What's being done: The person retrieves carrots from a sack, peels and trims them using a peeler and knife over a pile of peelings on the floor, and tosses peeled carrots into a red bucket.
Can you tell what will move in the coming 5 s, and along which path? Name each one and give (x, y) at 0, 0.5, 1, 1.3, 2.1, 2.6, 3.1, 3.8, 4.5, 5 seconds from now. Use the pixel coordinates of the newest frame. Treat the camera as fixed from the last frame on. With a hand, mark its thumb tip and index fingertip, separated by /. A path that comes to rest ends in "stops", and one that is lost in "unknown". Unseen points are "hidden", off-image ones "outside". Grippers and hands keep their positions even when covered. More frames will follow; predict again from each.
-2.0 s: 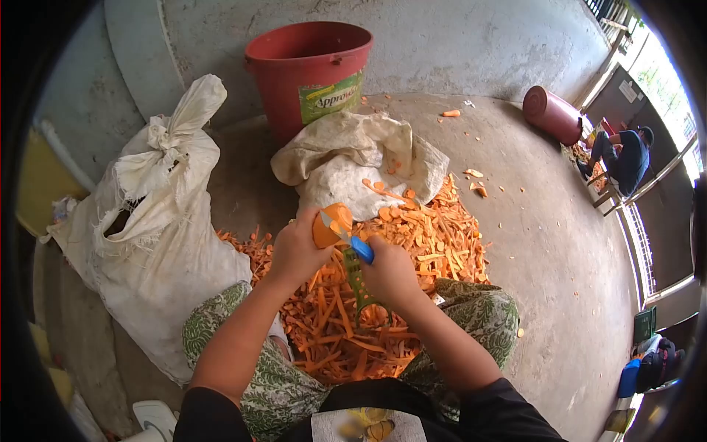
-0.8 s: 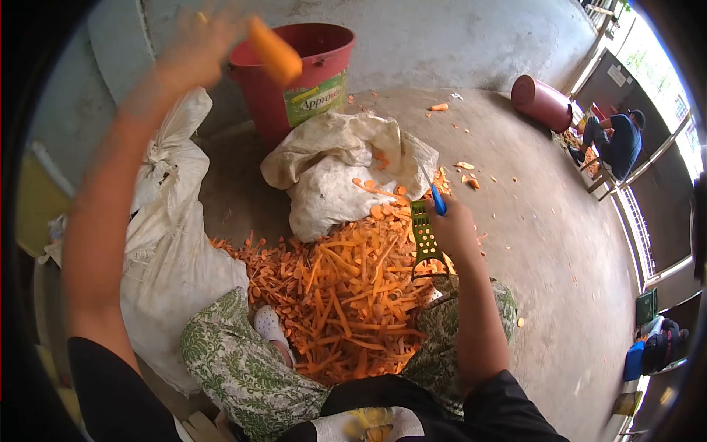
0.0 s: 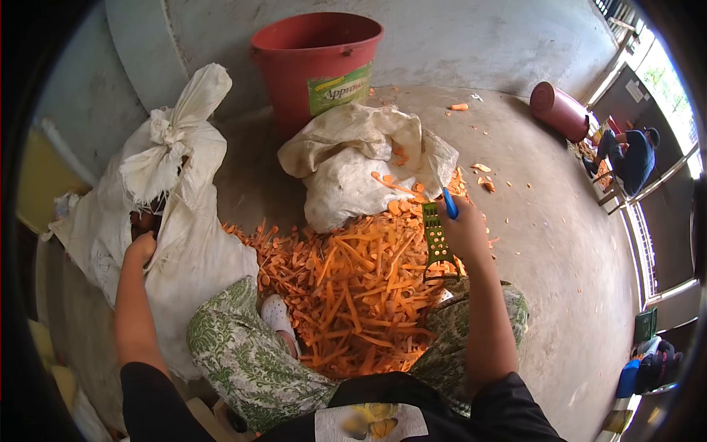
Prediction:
thick tapered carrot: hidden hidden hidden (142, 182) (363, 246) (362, 264) (366, 269) (362, 266) (383, 298) (351, 263)
blue-handled knife: (445, 192) (415, 196) (414, 197) (414, 197) (467, 187) (433, 200) (404, 208) (442, 195) (452, 187) (452, 193)
green grater-style peeler: (437, 239) (415, 241) (413, 243) (413, 244) (425, 235) (386, 244) (375, 254) (391, 230) (417, 215) (405, 222)
left hand: (153, 238)/(153, 236) (164, 234)/(172, 239) (160, 224)/(148, 214) (130, 198)/(120, 187) (345, 235)/(375, 240) (357, 241)/(382, 245) (355, 242)/(379, 251) (351, 245)/(371, 253) (372, 274)/(386, 287) (337, 237)/(361, 247)
right hand: (441, 205)/(447, 213) (414, 211)/(421, 214) (412, 210)/(422, 216) (414, 210)/(423, 216) (440, 198)/(435, 214) (408, 207)/(399, 223) (393, 215)/(397, 227) (416, 199)/(408, 215) (442, 191)/(440, 198) (432, 192)/(425, 204)

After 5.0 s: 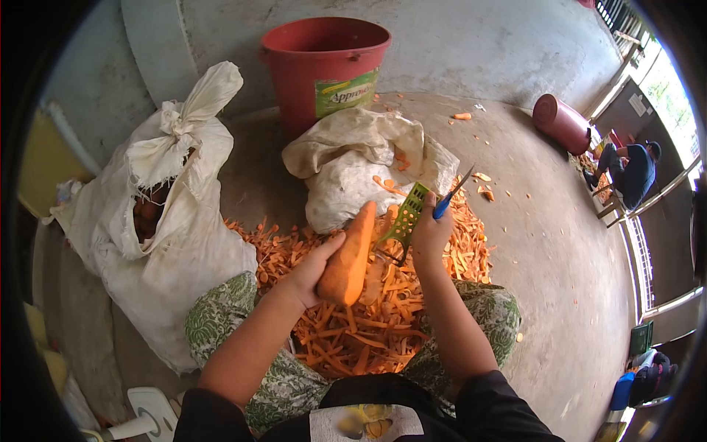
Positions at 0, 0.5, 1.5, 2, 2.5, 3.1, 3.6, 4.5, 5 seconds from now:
thick tapered carrot: (350, 259) (355, 271) (374, 293) (376, 298) (354, 258) (357, 266) (368, 296) (361, 262) (359, 276)
blue-handled knife: (451, 196) (425, 204) (416, 198) (473, 194) (460, 193) (411, 206) (426, 198) (445, 204) (411, 213)
green grater-style peeler: (404, 221) (373, 243) (387, 232) (433, 211) (409, 222) (373, 249) (389, 230) (389, 236) (372, 251)
left hand: (338, 232)/(361, 243) (355, 239)/(374, 247) (362, 263)/(378, 274) (378, 276)/(385, 284) (346, 233)/(364, 244) (354, 235)/(374, 241) (364, 263)/(384, 277) (355, 237)/(377, 243) (357, 239)/(379, 246)
right hand: (431, 194)/(424, 205) (397, 207)/(390, 225) (405, 202)/(405, 216) (457, 190)/(449, 202) (436, 193)/(427, 210) (392, 209)/(389, 225) (409, 200)/(407, 212) (415, 203)/(407, 222) (395, 213)/(395, 231)

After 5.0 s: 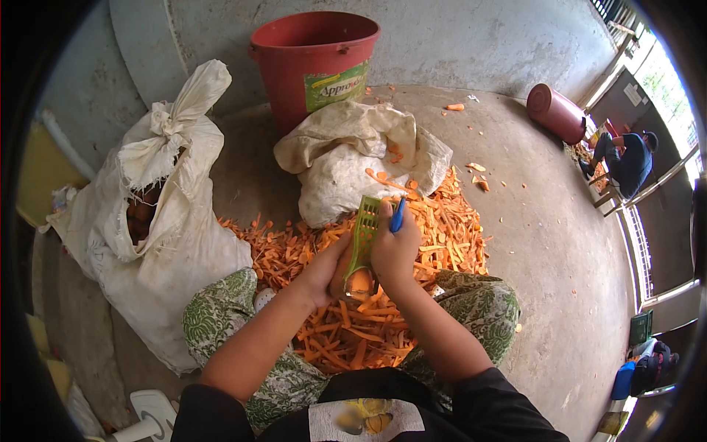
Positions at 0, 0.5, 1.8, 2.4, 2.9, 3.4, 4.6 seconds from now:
thick tapered carrot: (350, 269) (375, 288) (348, 279) (374, 291) (354, 283) (359, 276) (351, 281)
blue-handled knife: (401, 203) (478, 188) (395, 207) (469, 187) (381, 213) (462, 187) (392, 215)
green grater-style peeler: (362, 243) (438, 201) (356, 246) (433, 204) (354, 252) (417, 210) (355, 250)
left hand: (347, 232)/(370, 238) (374, 265)/(387, 284) (351, 235)/(368, 251) (370, 264)/(382, 279) (354, 243)/(373, 252) (357, 252)/(376, 266) (359, 238)/(376, 249)
right hand: (384, 204)/(385, 222) (465, 182)/(457, 191) (375, 209)/(374, 215) (456, 185)/(450, 195) (367, 222)/(373, 220) (444, 184)/(433, 192) (374, 213)/(375, 224)

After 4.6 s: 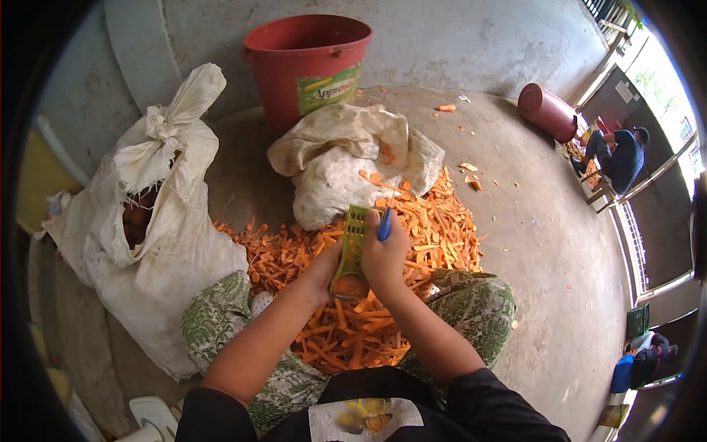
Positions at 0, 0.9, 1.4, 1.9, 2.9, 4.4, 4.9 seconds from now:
thick tapered carrot: (349, 280) (347, 272) (376, 292) (341, 248) (357, 268) (345, 229) (335, 220)
blue-handled knife: (388, 213) (391, 213) (460, 184) (431, 194) (475, 173) (381, 196) (356, 207)
green grater-style peeler: (352, 249) (353, 248) (427, 197) (396, 237) (431, 195) (374, 261) (369, 252)
left hand: (355, 237)/(373, 247) (341, 236)/(363, 245) (367, 264)/(383, 281) (336, 228)/(355, 238) (362, 258)/(367, 256) (326, 231)/(335, 214) (345, 247)/(338, 237)
right hand: (370, 212)/(371, 223) (374, 212)/(373, 223) (449, 184)/(444, 193) (409, 199)/(408, 213) (454, 174)/(444, 187) (360, 222)/(354, 223) (369, 223)/(375, 225)

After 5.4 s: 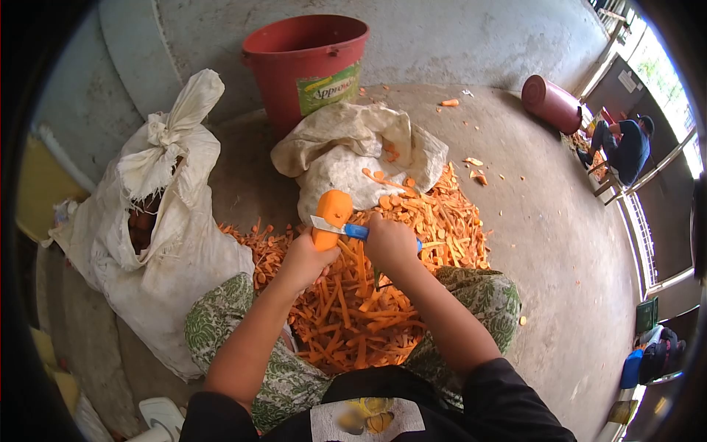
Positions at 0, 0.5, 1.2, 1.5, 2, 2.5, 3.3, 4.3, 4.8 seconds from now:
thick tapered carrot: (329, 221) (338, 229) (337, 229) (338, 234) (339, 242) (323, 240) (353, 254) (357, 274) (352, 260)
blue-handled knife: (345, 229) (421, 172) (361, 238) (361, 242) (367, 235) (372, 217) (420, 179) (493, 174) (442, 197)
green grater-style peeler: (378, 271) (421, 219) (386, 271) (384, 273) (385, 269) (384, 257) (387, 217) (448, 186) (413, 241)
left hand: (338, 249)/(331, 242) (342, 262)/(337, 242) (358, 248)/(346, 220) (357, 255)/(346, 223) (355, 261)/(343, 225) (339, 248)/(326, 219) (344, 239)/(369, 253) (346, 257)/(371, 280) (359, 261)/(361, 257)
right hand: (372, 235)/(377, 232) (428, 192)/(434, 198) (385, 247)/(390, 243) (384, 249)/(385, 243) (379, 239)/(380, 237) (380, 234)/(390, 238) (395, 188)/(387, 201) (476, 172)/(463, 182) (424, 205)/(424, 216)

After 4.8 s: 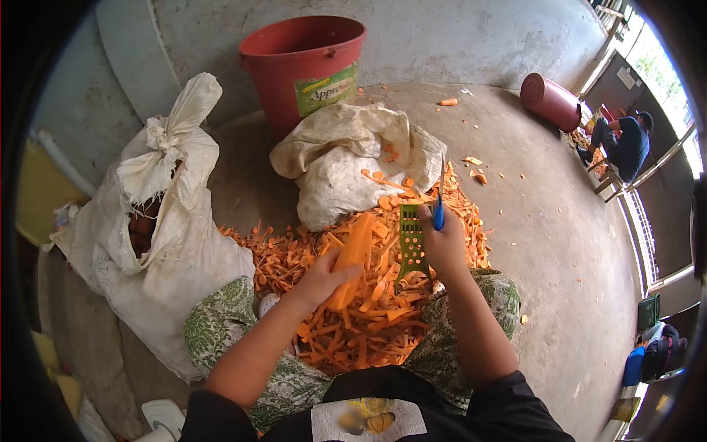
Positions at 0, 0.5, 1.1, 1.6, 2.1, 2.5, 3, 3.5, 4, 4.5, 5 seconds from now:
thick tapered carrot: (350, 263) (364, 285) (322, 6) hidden hidden hidden hidden hidden hidden hidden hidden
long carrot: hidden hidden hidden hidden hidden hidden (150, 206) (347, 239) (373, 254) (369, 273) (373, 267)
blue-handled knife: (440, 199) (430, 194) (439, 180) (427, 188) (397, 195) (386, 197) (391, 191) (451, 180) (444, 190) (405, 206) (480, 179)
green grater-style peeler: (411, 243) (423, 239) (430, 228) (421, 232) (398, 230) (393, 231) (389, 232) (414, 222) (400, 227) (370, 251) (440, 195)
left hand: (356, 264)/(359, 260) (358, 301)/(356, 276) (210, 28)/(207, 5) (158, 244)/(156, 244) (148, 226)/(144, 212) (153, 217)/(148, 209) (134, 207)/(156, 213) (350, 235)/(364, 242) (365, 233)/(386, 243) (363, 243)/(387, 253) (363, 249)/(380, 265)
right hand: (421, 207)/(422, 218) (423, 209)/(429, 216) (432, 195)/(436, 199) (421, 201)/(427, 203) (395, 205)/(406, 206) (392, 213)/(397, 209) (386, 204)/(396, 207) (424, 192)/(416, 198) (417, 197)/(408, 211) (387, 210)/(386, 225) (467, 176)/(458, 189)

